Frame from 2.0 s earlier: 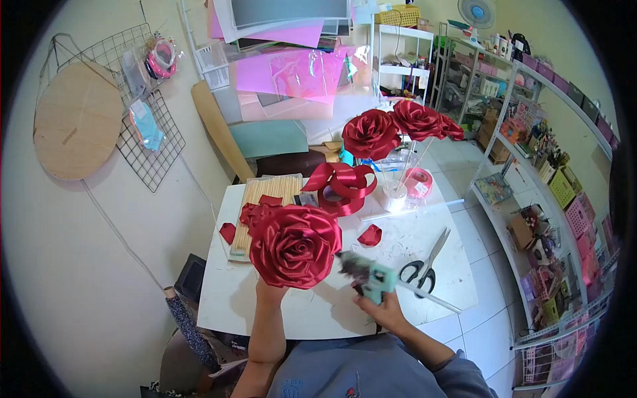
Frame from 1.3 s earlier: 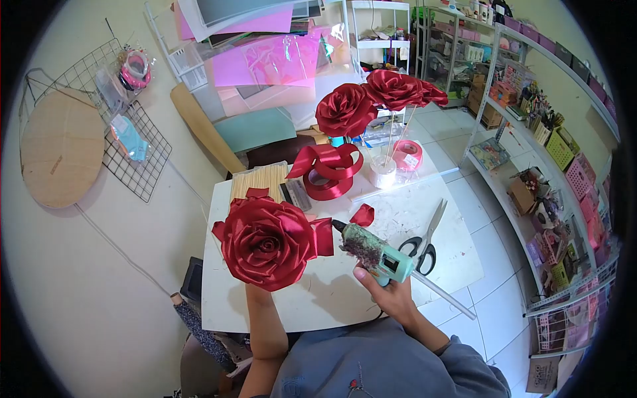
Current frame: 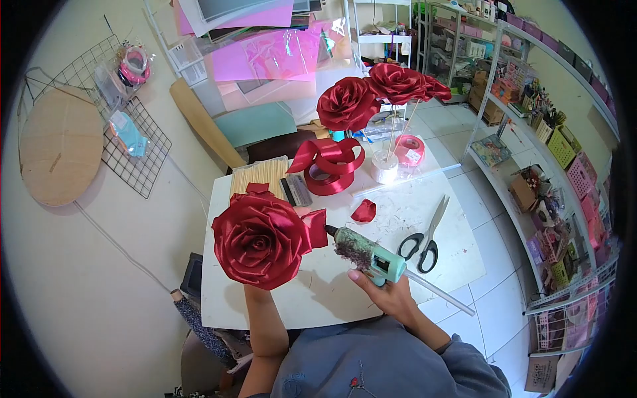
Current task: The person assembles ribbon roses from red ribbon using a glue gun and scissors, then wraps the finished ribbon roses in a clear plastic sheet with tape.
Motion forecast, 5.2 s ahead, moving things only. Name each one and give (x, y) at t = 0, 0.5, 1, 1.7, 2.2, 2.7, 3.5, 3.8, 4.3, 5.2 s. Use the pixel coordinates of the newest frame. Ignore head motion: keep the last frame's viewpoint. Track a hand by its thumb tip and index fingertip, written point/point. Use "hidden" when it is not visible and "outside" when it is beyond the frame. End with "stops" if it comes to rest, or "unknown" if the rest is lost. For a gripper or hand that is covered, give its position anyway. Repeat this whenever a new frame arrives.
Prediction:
red ribbon rose on a stick: (259, 242) (251, 240) (236, 237) (257, 237) (279, 230) (269, 213) (229, 220) (258, 252) (257, 266) (252, 264)
mint green glue gun: (369, 257) (363, 261) (351, 259) (355, 279) stops
red ribbon petal: (315, 230) (307, 224) (302, 222) (320, 238) (327, 252) (315, 255) (313, 171) (293, 217) (290, 241) (282, 244)
left hand: (295, 222)/(285, 206) (303, 218)/(297, 209) (290, 215)/(285, 207) (305, 229)/(296, 228) (309, 244)/(296, 226) (314, 240)/(302, 211) (260, 211)/(267, 189) (273, 221)/(269, 198) (273, 232)/(269, 209) (276, 240)/(271, 212)
right hand: (350, 275)/(359, 265) (345, 277)/(356, 269) (341, 275)/(353, 263) (385, 267)/(378, 240) (330, 238)/(329, 231) (331, 237)/(322, 230) (343, 196)/(331, 158) (326, 244)/(307, 198) (319, 272)/(290, 223) (316, 282)/(285, 243)

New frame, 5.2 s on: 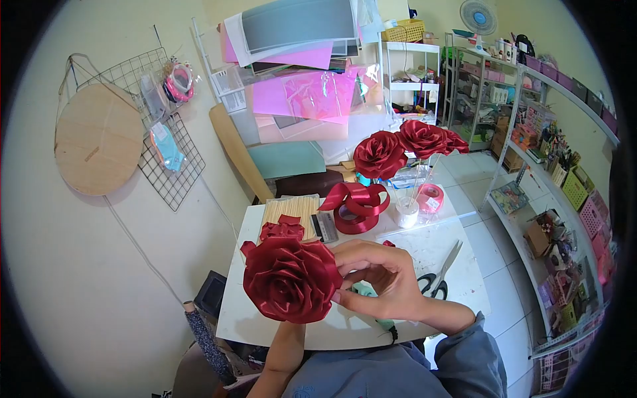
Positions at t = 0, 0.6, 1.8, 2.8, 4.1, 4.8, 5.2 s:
red ribbon rose on a stick: (290, 280) (299, 274) (318, 273) (331, 268) (330, 271) (330, 253) (326, 257)
left hand: (310, 264)/(307, 241) (316, 258)/(315, 234) (320, 267)/(318, 238) (331, 274)/(312, 238) unknown
right hand: (343, 297)/(326, 261) (342, 298)/(342, 252) (343, 305)/(353, 200) (355, 290)/(364, 189) (355, 292)/(365, 194) (343, 269)/(370, 196) (343, 276)/(368, 188)

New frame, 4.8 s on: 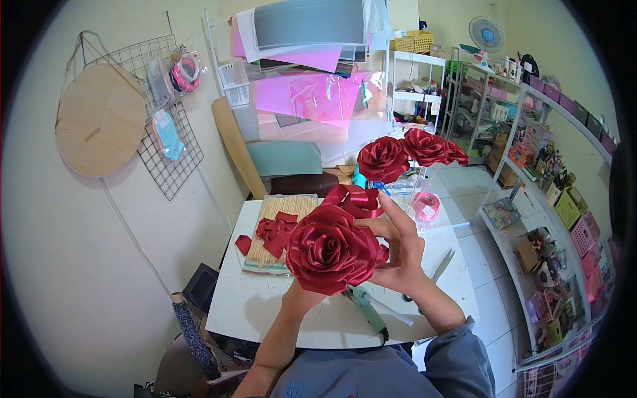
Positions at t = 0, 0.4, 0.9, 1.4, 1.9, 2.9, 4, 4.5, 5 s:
red ribbon rose on a stick: (331, 250) (328, 253) (328, 249) (331, 263) (333, 295) (325, 311) hidden hidden hidden
right hand: (345, 265)/(378, 195) (346, 271)/(377, 187) (347, 270)/(382, 194) (354, 269)/(383, 208) (360, 291)/(376, 236) (358, 303)/(364, 268) (367, 252)/(363, 199) (377, 258)/(383, 247) (383, 247)/(386, 233)

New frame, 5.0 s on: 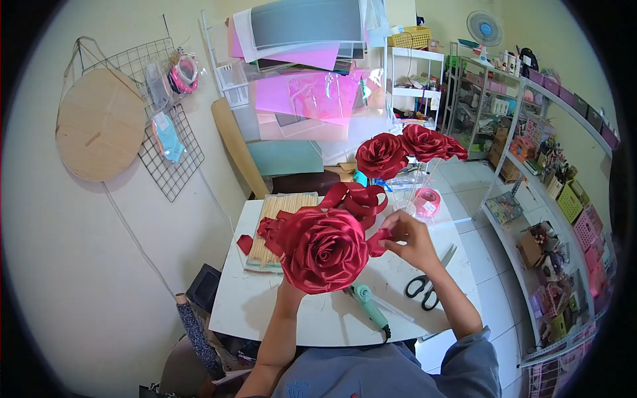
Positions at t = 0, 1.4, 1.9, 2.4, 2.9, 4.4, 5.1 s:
red ribbon rose on a stick: hidden (334, 249) (279, 207) (296, 222) (306, 226) stops
mint green glue gun: (367, 303) (367, 303) (361, 296) (380, 294) (377, 291) (397, 275) (368, 285)
red ribbon petal: (378, 242) (384, 269) (334, 225) (349, 234) (358, 241) stops
right hand: (383, 243)/(386, 230) (386, 275)/(380, 266) (354, 320)/(361, 294) (359, 307)/(366, 295) (353, 305)/(361, 296) (376, 287)/(382, 279) (375, 301)/(377, 275)

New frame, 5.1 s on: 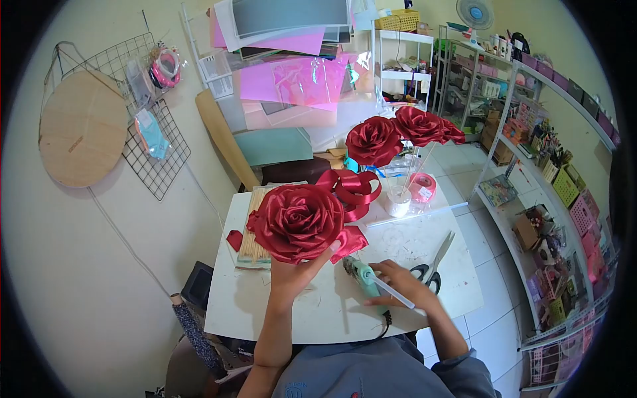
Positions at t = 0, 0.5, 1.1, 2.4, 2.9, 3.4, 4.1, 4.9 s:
red ribbon rose on a stick: (299, 222) (307, 225) (262, 207) (303, 281) (321, 272) (315, 276) (307, 283) (307, 296)
mint green glue gun: (365, 280) (370, 309) stops
red ribbon petal: (349, 242) (353, 251) (362, 203) (338, 256) (346, 240) (337, 246) hidden hidden
left hand: (336, 247)/(315, 219) (341, 253)/(319, 218) (293, 222)/(312, 209) (316, 259)/(322, 238) (310, 256)/(314, 236) (310, 257)/(313, 237) (313, 260)/(313, 238) (316, 277)/(313, 252)
right hand: (373, 295)/(374, 267) (364, 236)/(353, 222) (374, 209)/(383, 209) (354, 277)/(359, 271) (365, 260)/(374, 221) (359, 266)/(363, 217) (363, 284)/(341, 212) (348, 308)/(335, 221)

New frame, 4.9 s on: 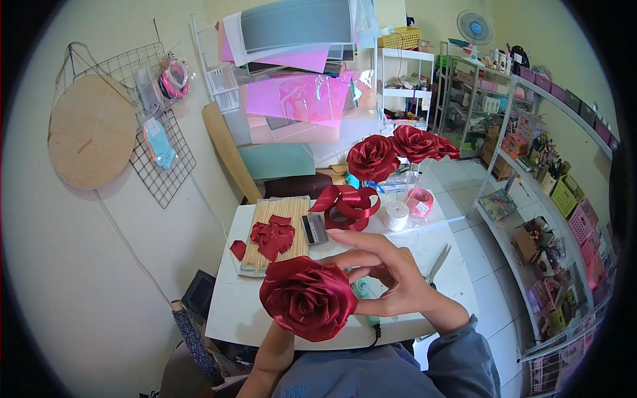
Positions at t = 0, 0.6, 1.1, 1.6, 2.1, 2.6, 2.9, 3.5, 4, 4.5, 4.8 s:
red ribbon rose on a stick: (308, 298) (304, 303) (303, 281) (304, 283) (315, 293) (311, 303) (311, 297) (310, 297) (307, 300) (306, 295) (304, 283)
left hand: (316, 281)/(314, 258) (316, 288)/(312, 265) (322, 280)/(318, 256) (317, 277)/(311, 251) (318, 280)/(310, 254) (319, 284)/(308, 257) (317, 283)/(307, 256) (317, 283)/(304, 254) (317, 281)/(302, 251) (317, 278)/(300, 248) (313, 267)/(295, 235)
right hand: (344, 308)/(334, 227) (334, 313)/(339, 240) (335, 293)/(346, 227) (337, 291)/(347, 231) (347, 297)/(350, 245) (345, 305)/(339, 246) (347, 306)/(347, 227) (342, 308)/(348, 226) (339, 312)/(342, 233) (339, 305)/(336, 224) (362, 296)/(333, 209)

